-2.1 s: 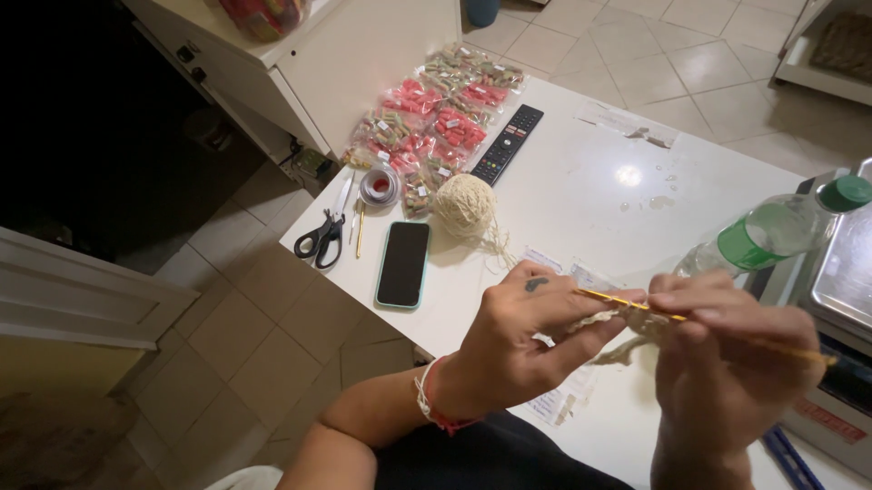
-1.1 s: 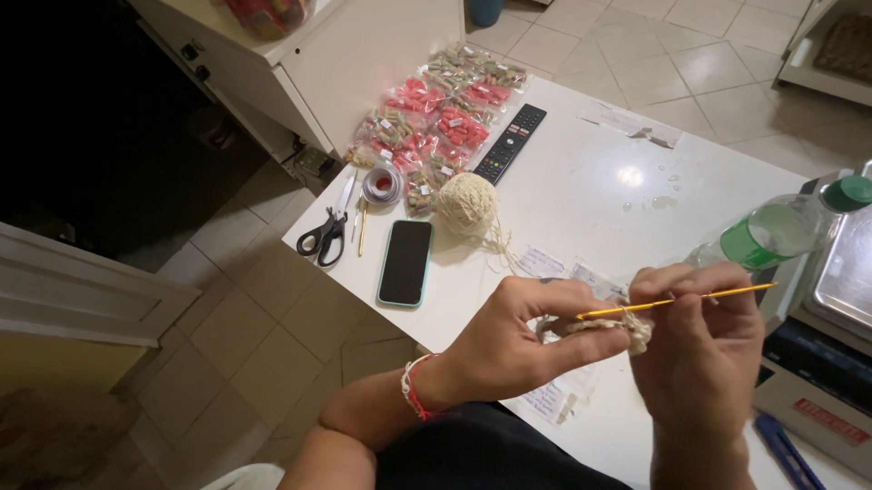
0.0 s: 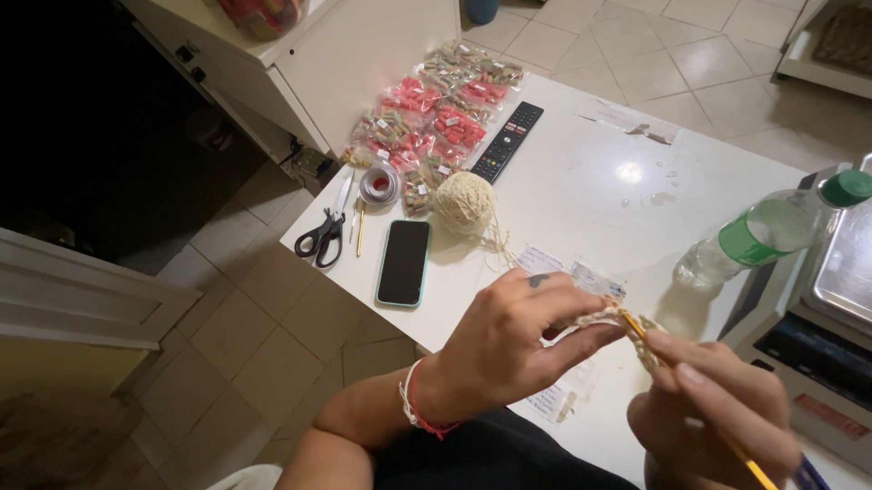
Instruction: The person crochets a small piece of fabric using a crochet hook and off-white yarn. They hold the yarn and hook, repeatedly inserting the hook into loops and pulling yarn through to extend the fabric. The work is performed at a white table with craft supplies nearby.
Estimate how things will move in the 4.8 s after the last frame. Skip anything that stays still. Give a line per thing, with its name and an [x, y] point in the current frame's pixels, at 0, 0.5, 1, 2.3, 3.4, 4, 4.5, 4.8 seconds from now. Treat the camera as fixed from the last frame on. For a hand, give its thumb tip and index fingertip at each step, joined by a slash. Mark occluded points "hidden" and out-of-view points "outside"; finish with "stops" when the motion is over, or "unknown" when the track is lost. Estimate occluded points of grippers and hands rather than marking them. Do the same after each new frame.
gold crochet hook: [699, 399] [743, 323] [727, 307] [731, 301] [735, 329] [654, 336] [732, 299] [707, 300]
off-white crocheted fabric piece: [640, 338] [655, 336] [653, 327] [595, 369] [646, 342] [618, 326] [656, 332] [652, 328]
left hand: [618, 337]/[613, 313] [610, 338]/[638, 315] [613, 315]/[610, 304] [590, 349]/[602, 348] [597, 322]/[615, 317] [599, 319]/[622, 287] [598, 319]/[615, 311] [607, 311]/[621, 278]
right hand: [671, 353]/[689, 375] [758, 323]/[762, 319] [712, 304]/[722, 304] [735, 296]/[732, 298] [727, 308]/[728, 327] [631, 318]/[644, 329] [747, 294]/[749, 290] [696, 292]/[710, 297]

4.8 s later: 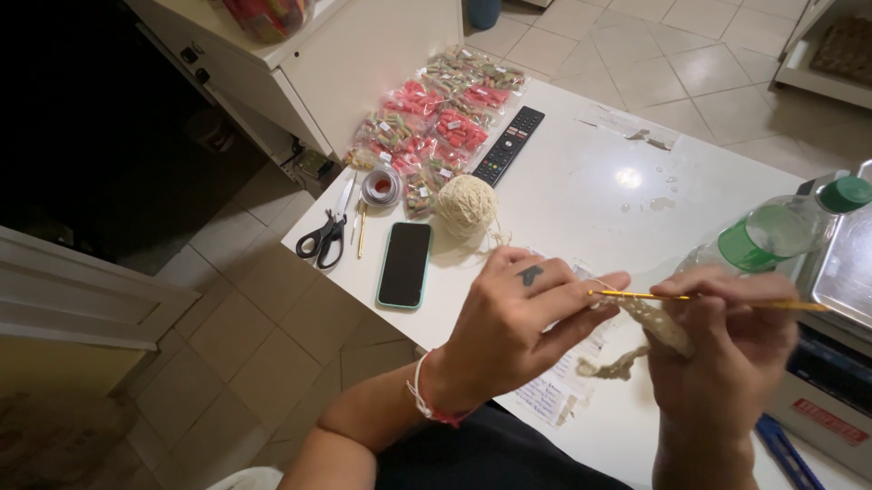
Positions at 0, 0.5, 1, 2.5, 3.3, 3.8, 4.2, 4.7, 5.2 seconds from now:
gold crochet hook: [708, 299] [681, 339] [744, 317] [736, 343] [733, 316] [690, 311] [668, 345] [728, 313] [738, 326]
off-white crocheted fabric piece: [654, 327] [634, 329] [614, 342] [644, 346] [654, 329] [636, 317] [625, 314] [616, 326] [590, 371]
left hand: [610, 309]/[624, 277] [629, 334]/[634, 295] [601, 330]/[604, 325] [602, 329]/[615, 315] [602, 326]/[613, 312] [606, 307]/[626, 275] [614, 299]/[609, 284] [609, 335]/[614, 320] [586, 364]/[601, 355]
right hand: [697, 291]/[712, 296] [639, 316]/[664, 323] [724, 306]/[747, 317] [733, 315]/[732, 340] [713, 298]/[727, 310] [686, 321]/[698, 310] [634, 316]/[657, 334] [708, 314]/[723, 308] [724, 325]/[730, 323]

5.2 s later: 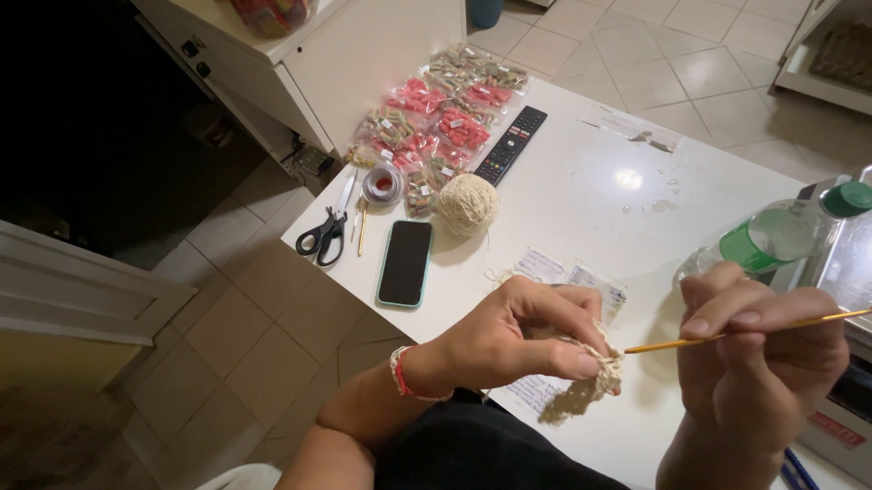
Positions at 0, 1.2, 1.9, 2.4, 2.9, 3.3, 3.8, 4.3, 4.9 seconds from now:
gold crochet hook: [749, 331] [740, 368] [646, 306] [752, 284] [852, 287] [708, 274] [700, 276] [707, 262] [748, 280]
off-white crocheted fabric piece: [599, 374] [560, 384] [623, 327] [695, 326] [823, 361] [676, 313] [664, 318] [657, 295] [677, 313]
left hand: [595, 367]/[611, 358] [574, 364]/[583, 372] [616, 338]/[622, 313] [544, 276]/[559, 286] [527, 223]/[519, 218] [635, 339]/[639, 307] [601, 285]/[609, 302] [631, 304]/[656, 294] [617, 290]/[638, 292]
right hand: [736, 329]/[741, 328] [739, 361]/[746, 361] [659, 311]/[649, 305] [764, 282]/[752, 288] [842, 310]/[826, 291] [697, 276]/[684, 275] [689, 274]/[680, 277] [688, 256]/[680, 260] [770, 267]/[764, 276]

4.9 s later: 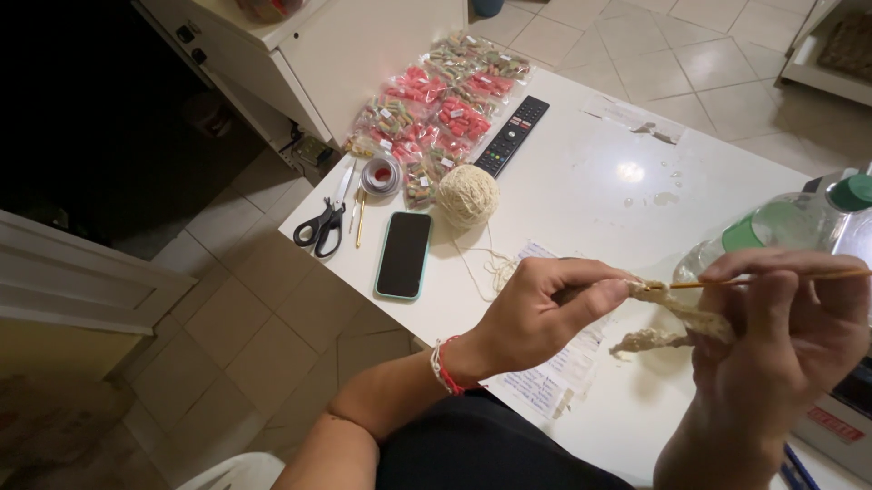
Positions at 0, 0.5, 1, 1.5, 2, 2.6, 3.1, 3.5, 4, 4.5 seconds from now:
gold crochet hook: [756, 280] [745, 338] [713, 312] [748, 295] [710, 323] [703, 274] [731, 283] [680, 286] [688, 282] [730, 294]
off-white crocheted fabric piece: [681, 313] [665, 319] [659, 315] [678, 323] [650, 312] [600, 266] [582, 294] [590, 305] [623, 298] [650, 300]
left hand: [620, 289]/[642, 291] [617, 288]/[628, 277] [625, 313]/[647, 273] [624, 307]/[647, 283] [611, 264]/[593, 268] [598, 278]/[608, 260] [580, 285]/[588, 288] [591, 301]/[599, 297] [602, 302]/[613, 296] [599, 278]/[616, 276]
right hand: [779, 268]/[772, 277] [721, 306]/[716, 316] [678, 299]/[713, 310] [743, 295]/[752, 296] [686, 309]/[699, 319] [692, 277]/[709, 277] [726, 285]/[738, 283] [694, 283]/[693, 279] [683, 282]/[673, 281] [753, 275]/[756, 288]

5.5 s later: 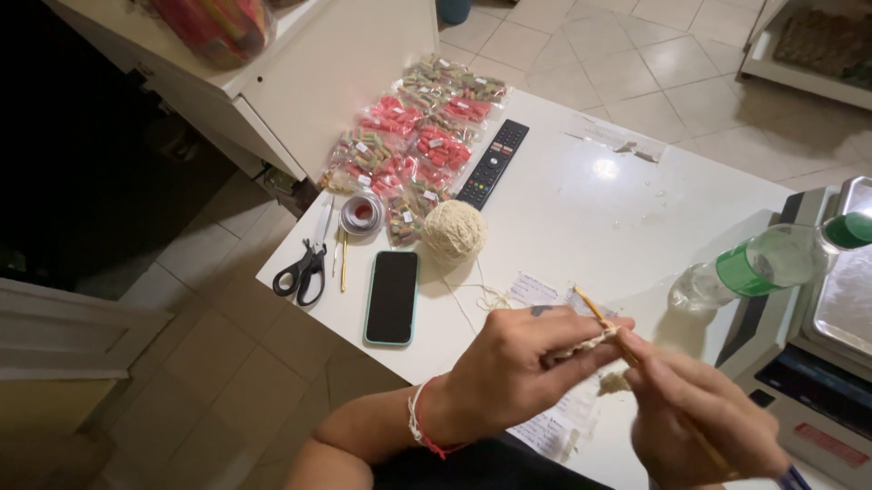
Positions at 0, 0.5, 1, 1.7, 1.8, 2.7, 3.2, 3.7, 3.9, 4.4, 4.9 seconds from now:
gold crochet hook: [654, 382] [753, 365] [724, 356] [720, 361] [742, 358] [743, 356] [747, 396] [666, 434] [647, 402] [758, 368] [739, 390]
off-white crocheted fabric piece: [609, 351] [660, 369] [662, 363] [616, 356] [617, 364] [620, 377] [613, 366] [599, 342] [604, 354] [614, 365] [615, 354]
left hand: [609, 354]/[623, 319] [612, 354]/[636, 330] [621, 360]/[642, 329] [621, 364]/[632, 340] [616, 365]/[626, 347] [616, 380]/[625, 363] [618, 373]/[625, 353] [602, 326]/[595, 325] [607, 344]/[606, 334] [611, 364]/[623, 355] [621, 349]/[628, 323]
right hand: [626, 383]/[640, 365] [769, 363]/[771, 365] [720, 348]/[722, 354] [706, 367]/[711, 359] [721, 357]/[730, 352] [728, 353]/[727, 345] [740, 377]/[756, 392] [656, 425]/[657, 418] [630, 390]/[630, 386] [745, 361]/[754, 359] [713, 374]/[730, 380]

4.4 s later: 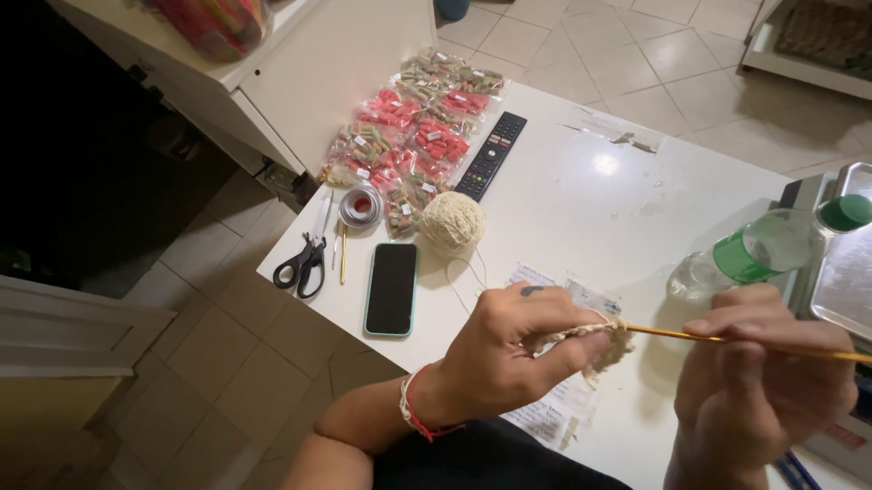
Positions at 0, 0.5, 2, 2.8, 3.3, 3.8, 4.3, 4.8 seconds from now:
gold crochet hook: [749, 344] [730, 366] [694, 325] [743, 345] [713, 400] [708, 354] [754, 327] [728, 379]
off-white crocheted fabric piece: [608, 344] [608, 333] [612, 358] [655, 358] [641, 355] [645, 348] [658, 355] [656, 352]
left hand: [604, 343]/[616, 335] [614, 328]/[621, 302] [616, 367]/[605, 371] [609, 351]/[625, 343] [602, 335]/[612, 320] [602, 348]/[619, 326] [604, 341]/[619, 336] [617, 318]/[608, 301]
right hand: [737, 338]/[746, 336] [706, 351]/[721, 357] [700, 328]/[693, 321] [761, 343]/[755, 342] [694, 367]/[709, 377] [686, 348]/[700, 343] [751, 330]/[750, 325] [704, 352]/[733, 371]

